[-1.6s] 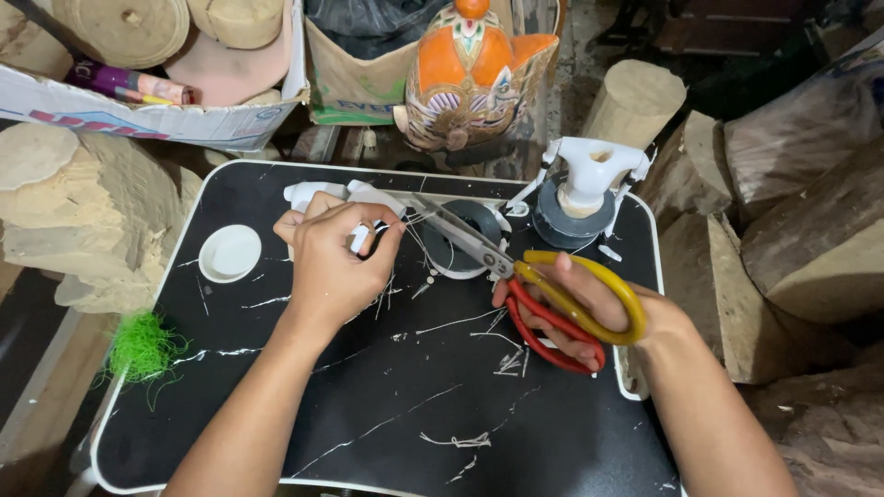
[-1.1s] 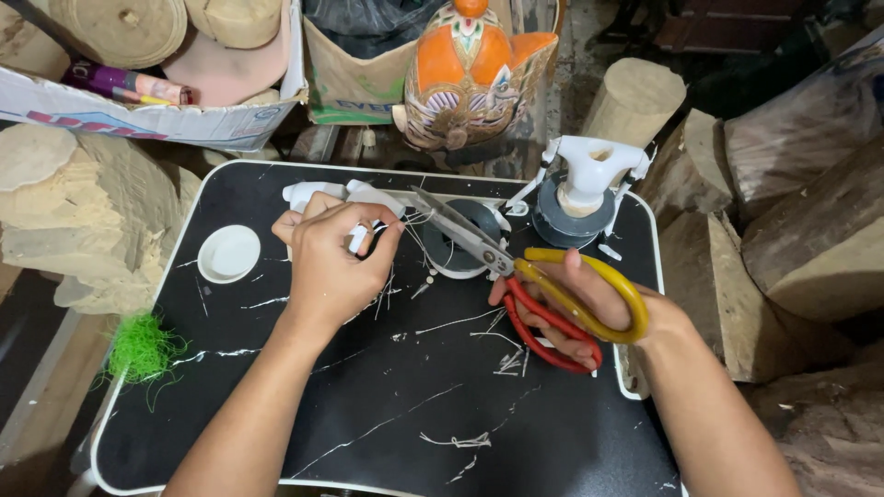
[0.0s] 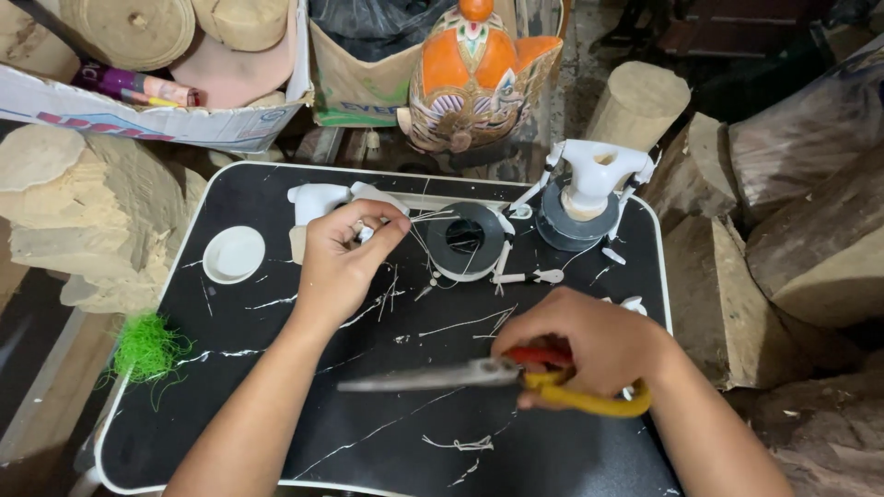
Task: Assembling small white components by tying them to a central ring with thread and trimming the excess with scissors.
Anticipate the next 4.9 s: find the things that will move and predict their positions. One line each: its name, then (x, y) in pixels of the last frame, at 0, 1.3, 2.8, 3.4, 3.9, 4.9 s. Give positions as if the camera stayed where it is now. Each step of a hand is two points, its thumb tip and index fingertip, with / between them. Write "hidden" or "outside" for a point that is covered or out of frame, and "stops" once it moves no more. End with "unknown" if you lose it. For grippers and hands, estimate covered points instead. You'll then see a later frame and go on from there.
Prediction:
scissors with red and yellow handles: (514, 373) (485, 385) stops
small white jointed puppet arms tied with thread: (365, 232) (455, 295) (480, 299) (485, 292) (492, 286) (495, 295)
left hand: (404, 224)/(408, 226) (460, 261)/(460, 253) (474, 277)/(477, 265) (469, 266)/(475, 265) (461, 263)/(465, 265) (484, 283)/(486, 270)
right hand: (516, 414)/(496, 376) (479, 294)/(475, 274) (480, 275)/(468, 270) (491, 274)/(494, 271) (506, 260)/(505, 270) (487, 270)/(488, 272)

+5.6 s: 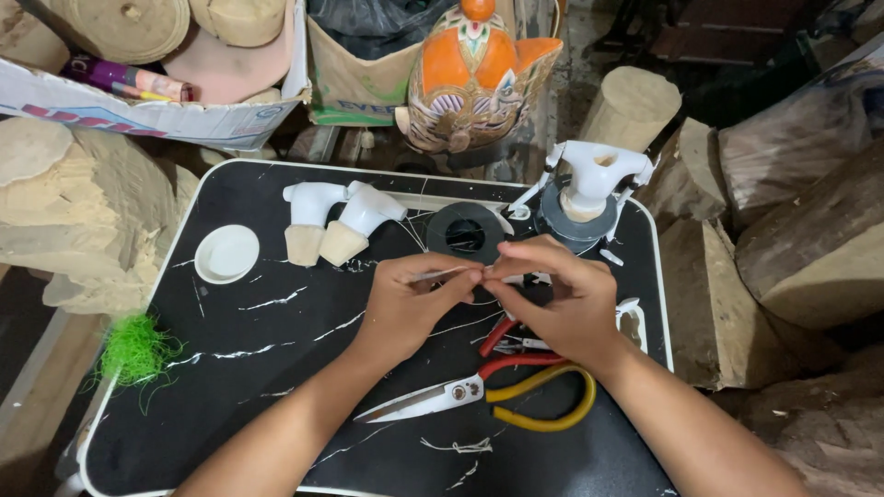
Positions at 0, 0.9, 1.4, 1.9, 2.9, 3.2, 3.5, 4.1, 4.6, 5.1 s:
small white jointed puppet arms tied with thread: (497, 280) (489, 292) (493, 292) (492, 294) (485, 283) (478, 280) (490, 280) (488, 283) (480, 302) (483, 307)
left hand: (479, 278)/(481, 268) (469, 271)/(470, 279) (473, 276)/(483, 283) (471, 276)/(481, 285) (463, 266)/(466, 272) (464, 264)/(460, 264) (470, 269)/(469, 265) (455, 277)/(468, 285) (464, 291)/(442, 311) (465, 302)/(433, 339)
right hand: (483, 285)/(497, 249) (493, 278)/(483, 269) (490, 277)/(479, 276) (504, 272)/(494, 274) (515, 248)/(496, 246) (504, 258)/(492, 260) (528, 252)/(512, 269) (523, 257)/(510, 265) (492, 292)/(525, 303) (490, 302)/(543, 316)

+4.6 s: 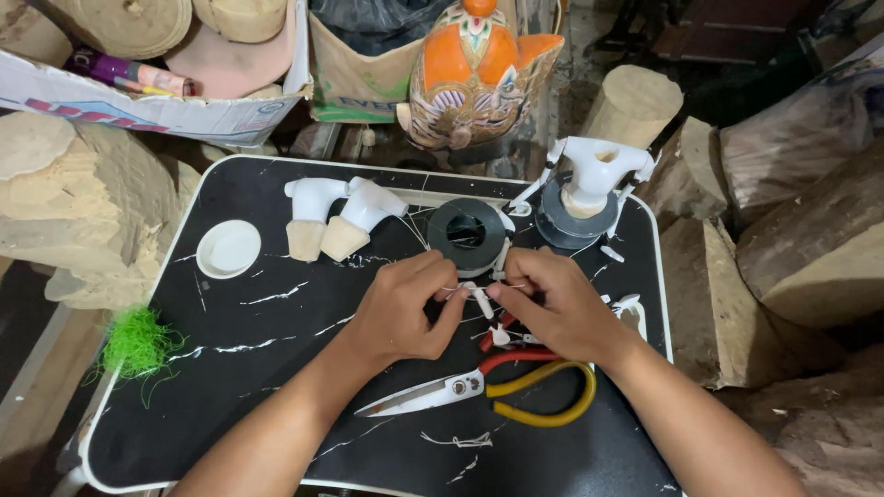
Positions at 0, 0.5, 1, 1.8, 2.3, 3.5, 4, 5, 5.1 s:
small white jointed puppet arms tied with thread: (481, 297) (483, 302) (492, 293) (497, 291) (480, 282) (498, 281) (479, 296) (488, 288) (490, 288)
left hand: (465, 286)/(443, 305) (465, 297)/(433, 333) (454, 273)/(463, 309) (485, 279)/(486, 259) (476, 269)/(480, 260) (478, 274)/(476, 282) (473, 285)/(482, 290) (480, 290)/(475, 303) (479, 283)/(475, 299)
right hand: (492, 287)/(525, 299) (491, 297)/(544, 311) (504, 273)/(544, 297) (509, 269)/(502, 271) (487, 278)/(492, 257) (482, 294)/(493, 244) (491, 284)/(474, 274) (497, 279)/(488, 276) (502, 270)/(493, 265)

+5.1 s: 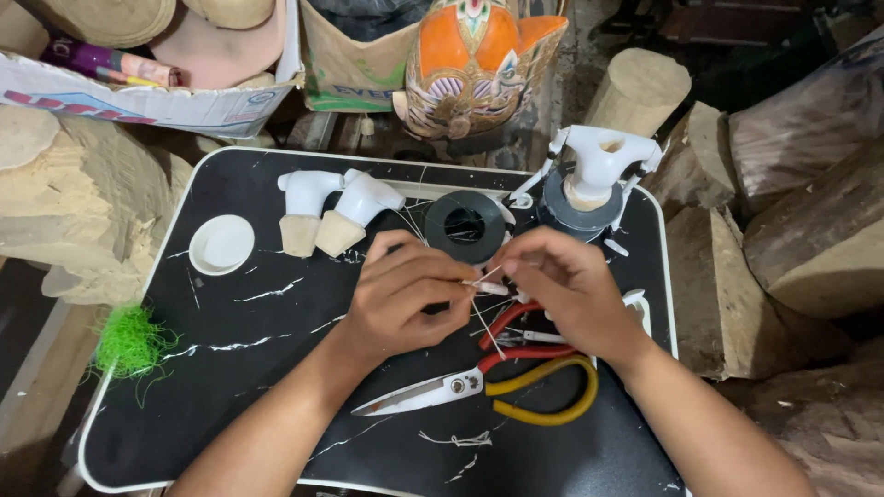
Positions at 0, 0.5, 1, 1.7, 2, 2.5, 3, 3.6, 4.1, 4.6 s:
small white jointed puppet arms tied with thread: (490, 287) (483, 285) (488, 284) (468, 284) (467, 282) (470, 281) (465, 289) (476, 273) (436, 241) (412, 223)
left hand: (479, 283)/(475, 299) (463, 268)/(451, 280) (471, 265)/(459, 275) (457, 255)/(452, 258) (455, 253)/(455, 255) (450, 254)/(443, 257) (478, 276)/(454, 257) (496, 299)/(485, 251) (446, 249)/(446, 220) (420, 227)/(417, 201)
right hand: (503, 267)/(494, 262) (528, 249)/(523, 250) (533, 253)/(531, 256) (515, 262)/(512, 270) (517, 260)/(512, 272) (520, 262)/(516, 266) (464, 309)/(462, 266) (481, 303)/(491, 235) (500, 279)/(498, 254) (502, 411)/(483, 326)

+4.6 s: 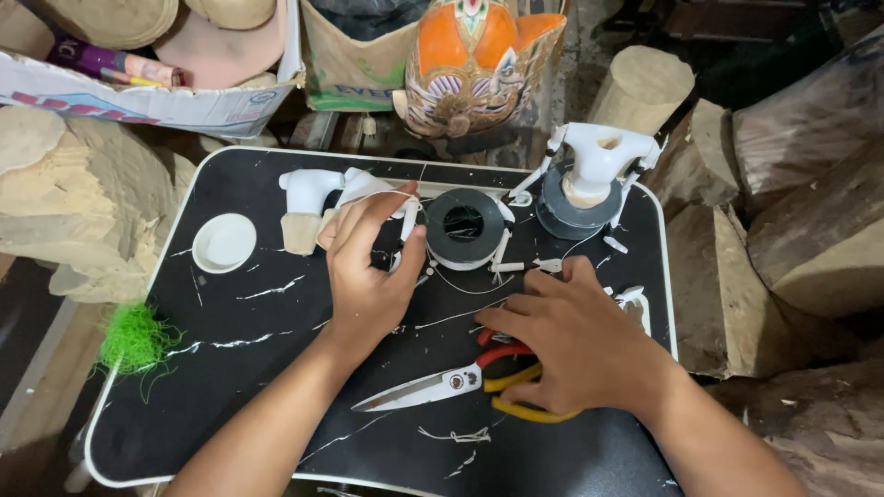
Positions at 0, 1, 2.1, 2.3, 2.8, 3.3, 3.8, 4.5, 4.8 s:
scissors with red and yellow handles: (483, 377) (495, 345) (509, 296) (510, 295) (511, 281) (511, 283) (523, 278) (524, 275) (512, 288)
small white jointed puppet arms tied with thread: (409, 220) (392, 204) (367, 207) (368, 208) (380, 205) (380, 206) (377, 214) (390, 216) (370, 215)
left hand: (417, 223)/(413, 197) (397, 214)/(401, 188) (374, 210)/(352, 197) (383, 215)/(362, 200) (394, 210)/(376, 199) (391, 208)/(378, 200) (384, 219)/(382, 199) (360, 216)/(381, 196) (345, 206)/(354, 198)
right hand: (501, 406)/(482, 322) (518, 363)/(474, 307) (520, 319)/(471, 302) (521, 315)/(472, 295) (519, 307)/(482, 279) (515, 304)/(482, 292) (531, 301)/(486, 284) (535, 302)/(487, 284) (530, 311)/(487, 304)

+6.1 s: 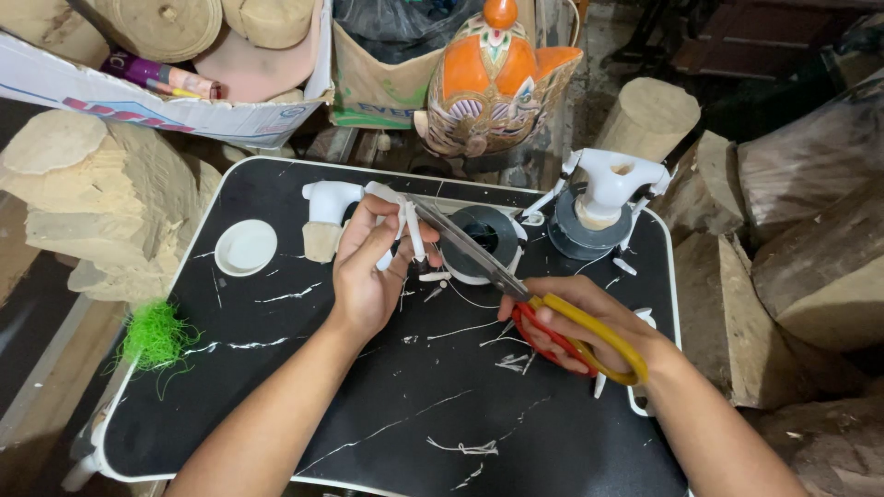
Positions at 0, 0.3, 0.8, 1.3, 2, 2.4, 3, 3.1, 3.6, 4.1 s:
scissors with red and yellow handles: (530, 300) (528, 298) (511, 352) (477, 383) stops
small white jointed puppet arms tied with thread: (407, 228) (401, 228) (408, 215) (447, 249) (486, 262) (497, 269) (501, 269) (503, 270) (504, 273) (495, 294)
left hand: (389, 219)/(394, 214) (381, 220)/(387, 212) (401, 230)/(407, 189) (451, 258)/(449, 234) (496, 289)/(496, 268) (504, 300)/(508, 282) (505, 303)/(511, 290) (510, 307)/(514, 284) (502, 301)/(503, 278) (492, 291)/(501, 274)
right hand: (537, 310)/(495, 317) (536, 315)/(498, 317) (516, 386)/(492, 347) (489, 411)/(468, 366) (512, 292)/(512, 274) (511, 293)/(506, 282) (513, 300)/(512, 289) (510, 298)/(510, 288) (507, 294)/(505, 284) (503, 300)/(501, 286)

